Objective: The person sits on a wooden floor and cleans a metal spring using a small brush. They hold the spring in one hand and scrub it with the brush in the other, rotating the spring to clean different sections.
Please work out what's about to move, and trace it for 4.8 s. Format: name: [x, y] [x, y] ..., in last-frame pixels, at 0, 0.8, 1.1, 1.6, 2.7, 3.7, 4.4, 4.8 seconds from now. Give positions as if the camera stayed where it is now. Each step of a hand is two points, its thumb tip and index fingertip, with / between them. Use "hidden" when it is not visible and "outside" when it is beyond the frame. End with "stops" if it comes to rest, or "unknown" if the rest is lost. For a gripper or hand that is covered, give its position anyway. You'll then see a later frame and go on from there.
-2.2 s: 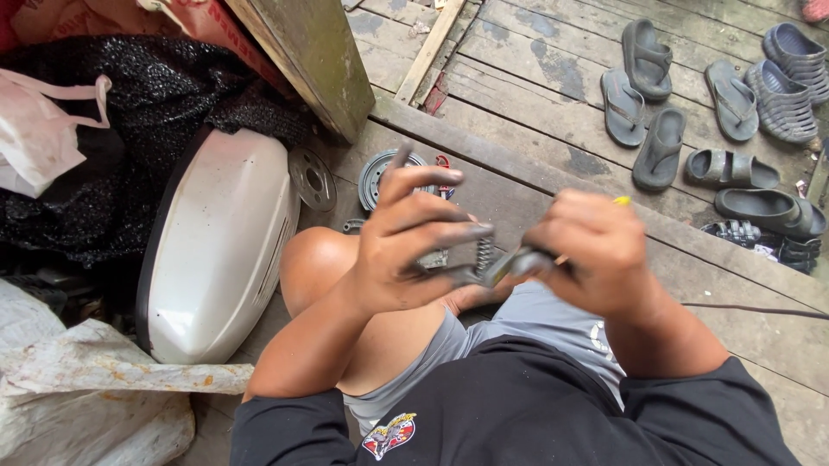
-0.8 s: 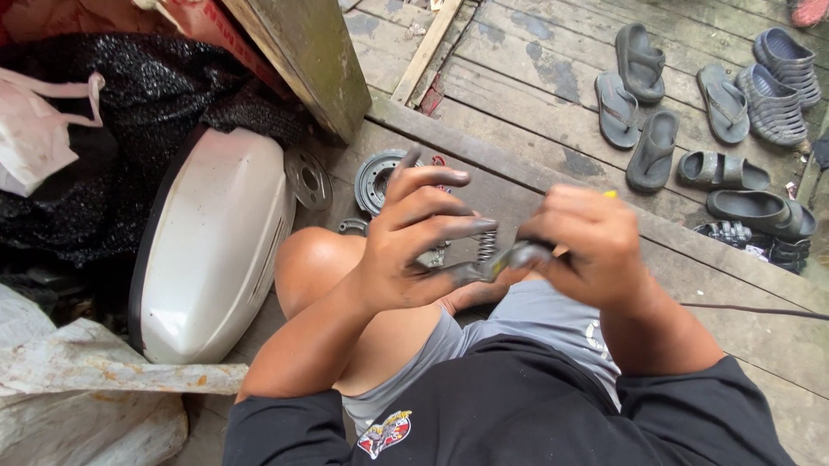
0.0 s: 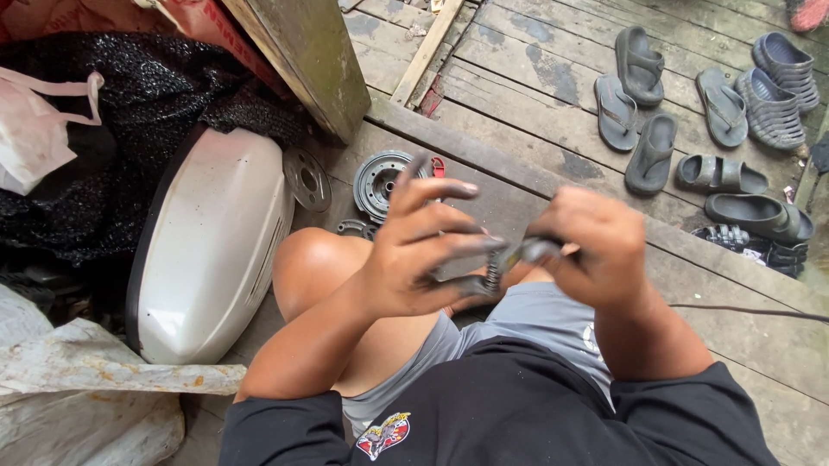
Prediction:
metal coil spring: [492, 268] [495, 282] [483, 272] [490, 272] [473, 261] [476, 258] [495, 269] [475, 247]
small yellow-handled brush: [517, 255] [519, 250] [506, 265] [512, 262] [495, 288] [495, 268] [516, 249] [491, 276]
left hand: [489, 283]/[501, 247] [484, 295]/[495, 259] [476, 283]/[491, 251] [480, 286]/[496, 252] [466, 277]/[478, 240] [465, 269]/[479, 236] [486, 281]/[494, 248] [465, 257]/[475, 227]
right hand: [525, 248]/[527, 237] [526, 240]/[533, 239] [517, 265]/[520, 249] [521, 261]/[524, 246] [500, 286]/[506, 267] [503, 260]/[509, 249] [530, 243]/[529, 234] [500, 270]/[503, 258]

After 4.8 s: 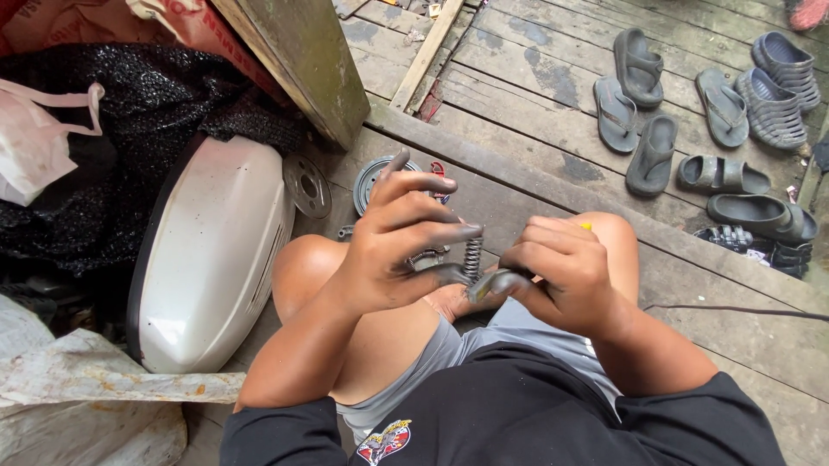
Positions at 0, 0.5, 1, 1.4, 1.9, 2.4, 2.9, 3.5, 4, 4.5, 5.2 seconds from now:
metal coil spring: [473, 256] [470, 256] [470, 259] [490, 281] [493, 280] [490, 282] [488, 277] [475, 265] [478, 267] [478, 271] [489, 284]
small yellow-handled brush: [490, 285] [490, 285] [491, 285] [516, 252] [518, 245] [516, 261] [513, 256] [496, 277] [497, 277] [503, 270] [513, 261]
left hand: [462, 267]/[473, 236] [460, 272]/[471, 236] [462, 275]/[471, 238] [485, 293]/[493, 258] [488, 293]/[494, 260] [484, 294]/[496, 259] [485, 286]/[493, 253] [468, 284]/[480, 244] [473, 278]/[485, 246] [471, 279]/[486, 247] [483, 295]/[496, 259]
right hand: [498, 279]/[502, 266] [500, 277]/[505, 266] [501, 283]/[501, 268] [529, 241]/[527, 245] [532, 236]/[528, 239] [525, 254]/[523, 250] [522, 245]/[523, 245] [509, 273]/[509, 257] [506, 267]/[512, 259] [511, 262]/[512, 252] [523, 247]/[525, 252]

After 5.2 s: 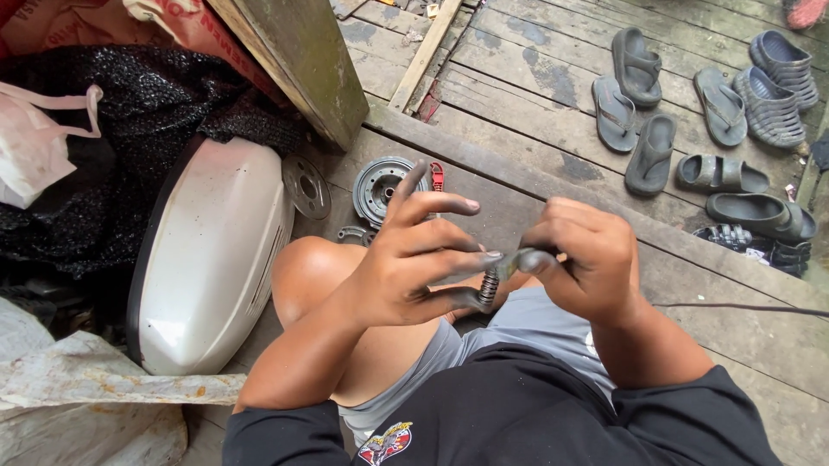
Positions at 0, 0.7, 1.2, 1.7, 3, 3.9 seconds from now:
metal coil spring: [488, 286] [479, 286] [480, 296] [480, 289] [463, 276] [480, 300]
small yellow-handled brush: [512, 263] [503, 272] [507, 275] [510, 268] [481, 307] [504, 283]
left hand: [482, 297]/[496, 261] [469, 302]/[489, 262] [472, 308]/[492, 268] [470, 301]/[488, 265] [455, 291]/[468, 255] [466, 315]/[489, 276]
right hand: [522, 248]/[524, 253] [513, 252]/[513, 257] [517, 269]/[515, 258] [522, 264]/[518, 251] [492, 307]/[487, 281] [515, 277]/[513, 263]

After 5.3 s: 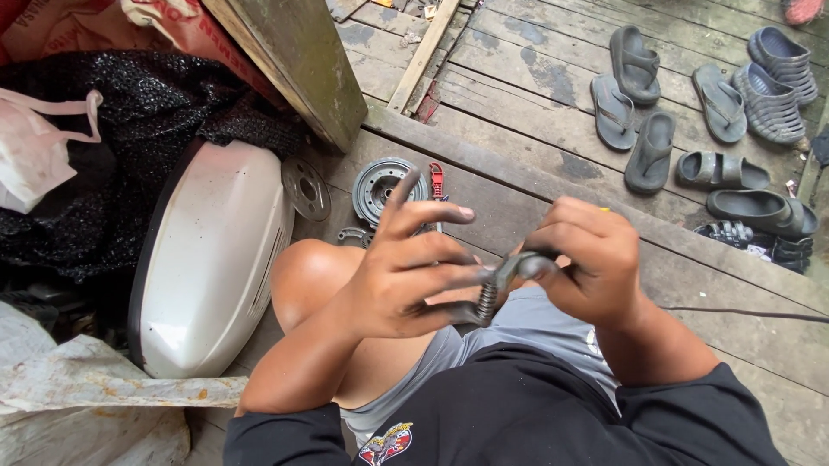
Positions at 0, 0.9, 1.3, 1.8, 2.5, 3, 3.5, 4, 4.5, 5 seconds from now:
metal coil spring: [487, 300] [456, 265] [489, 286] [485, 265] [470, 288] [477, 303] [483, 313] [470, 304] stops
small yellow-handled brush: [512, 268] [482, 303] [533, 268] [509, 259] [491, 310] [501, 288] [511, 268] [498, 288] [502, 289] [496, 298]
left hand: [476, 313]/[491, 273] [449, 285]/[457, 241] [482, 301]/[496, 264] [490, 276]/[484, 245] [466, 316]/[474, 263] [471, 326]/[480, 277] [467, 330]/[484, 288] [460, 326]/[476, 275] [463, 323]/[482, 286] [460, 326]/[472, 280]
right hand: [523, 264]/[524, 251] [494, 299]/[497, 283] [504, 294]/[490, 289] [499, 283]/[495, 250] [506, 308]/[499, 286] [518, 285]/[508, 268] [523, 266]/[522, 248] [509, 291]/[502, 262] [512, 289]/[504, 262] [507, 295]/[492, 282]

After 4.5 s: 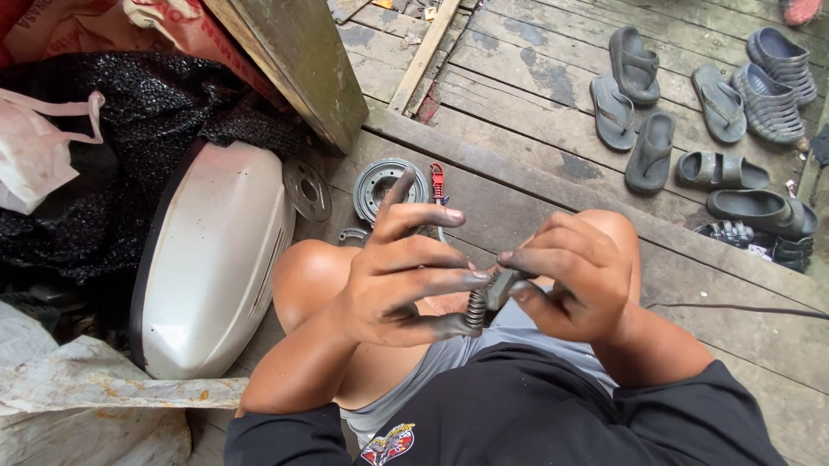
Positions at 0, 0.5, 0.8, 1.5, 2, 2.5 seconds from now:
metal coil spring: [475, 306] [471, 302] [456, 277] [458, 274] [470, 295] [481, 311]
small yellow-handled brush: [504, 283] [497, 293] [480, 301] [479, 310] [493, 300] [509, 281]
left hand: [465, 317]/[484, 281] [462, 320]/[474, 275] [455, 305]/[459, 253] [454, 297]/[460, 253] [461, 319]/[473, 268] [467, 330]/[481, 281]
right hand: [514, 284]/[506, 257] [508, 289]/[493, 278] [491, 302]/[481, 272] [489, 310]/[481, 285] [505, 297]/[497, 273] [519, 276]/[506, 253]

